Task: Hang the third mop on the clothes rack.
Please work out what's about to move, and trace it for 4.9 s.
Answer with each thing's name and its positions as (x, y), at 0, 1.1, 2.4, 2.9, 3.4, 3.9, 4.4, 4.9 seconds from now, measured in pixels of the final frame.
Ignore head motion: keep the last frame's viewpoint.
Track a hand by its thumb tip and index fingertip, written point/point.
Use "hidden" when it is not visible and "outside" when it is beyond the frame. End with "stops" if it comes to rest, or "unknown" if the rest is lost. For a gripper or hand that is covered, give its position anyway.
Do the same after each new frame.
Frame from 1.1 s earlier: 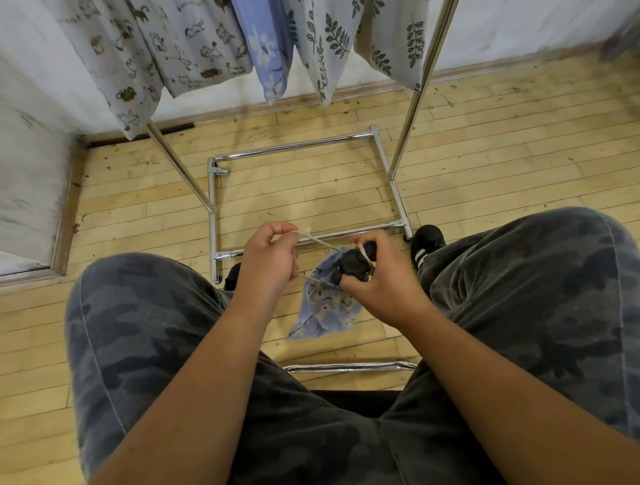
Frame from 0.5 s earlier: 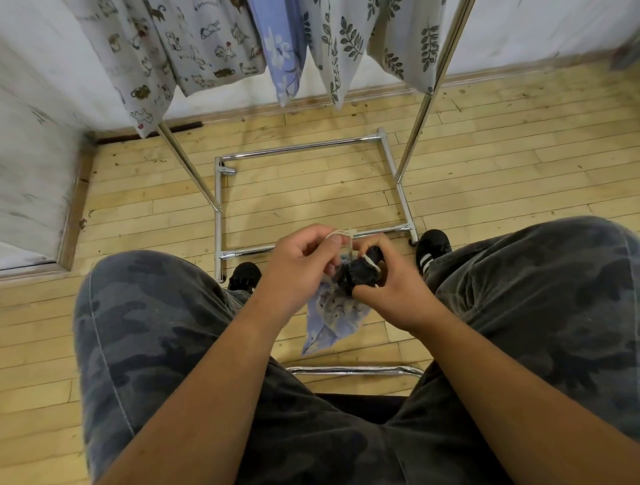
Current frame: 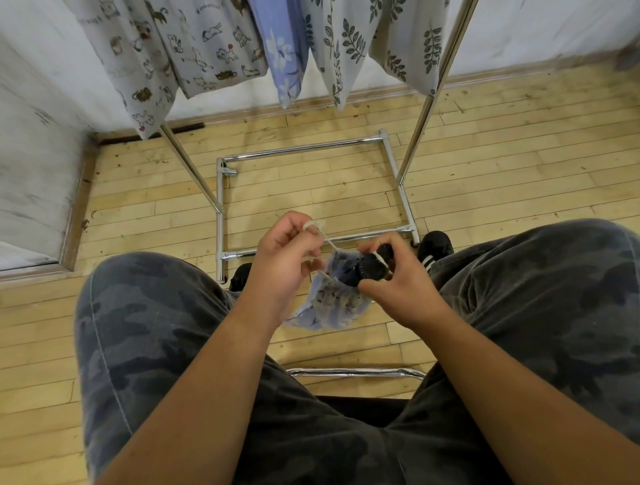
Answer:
blue patterned drawstring bag with black-topped mop: (339, 289) (359, 292) (343, 299) (341, 306) (349, 301) (352, 301) (345, 303) (348, 286)
left hand: (323, 239)/(317, 238) (338, 298)/(327, 306) (361, 278)/(344, 280) (361, 277)/(343, 280) (362, 285)/(359, 273) (370, 279)/(370, 277) (344, 262)/(360, 263) (352, 255)/(359, 248)
right hand: (361, 283)/(369, 255) (358, 282)/(369, 255) (354, 285)/(344, 252) (369, 268)/(366, 274) (368, 257)/(366, 274) (356, 255)/(356, 269) (360, 260)/(342, 250) (360, 271)/(332, 255)

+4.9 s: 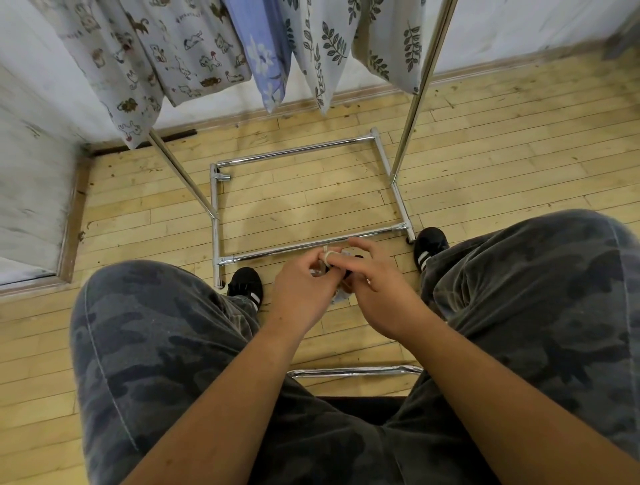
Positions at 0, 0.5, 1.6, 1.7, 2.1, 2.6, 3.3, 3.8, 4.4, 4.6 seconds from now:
blue patterned drawstring bag with black-topped mop: (341, 286) (326, 291) (339, 313) (336, 311) (341, 311) (345, 306) (327, 280) (385, 203) outside outside
left hand: (343, 255)/(350, 248) (320, 251)/(323, 271) (331, 262)/(334, 282) (327, 261)/(332, 284) (344, 252)/(348, 282) (352, 247)/(349, 275) (357, 205)/(355, 233) (436, 15)/(432, 52) unknown
right hand: (353, 271)/(324, 256) (346, 284)/(325, 249) (337, 283)/(322, 273) (335, 282)/(322, 277) (332, 274)/(325, 279) (329, 287)/(329, 290) (346, 231)/(335, 244) (421, 49)/(382, 96) unknown

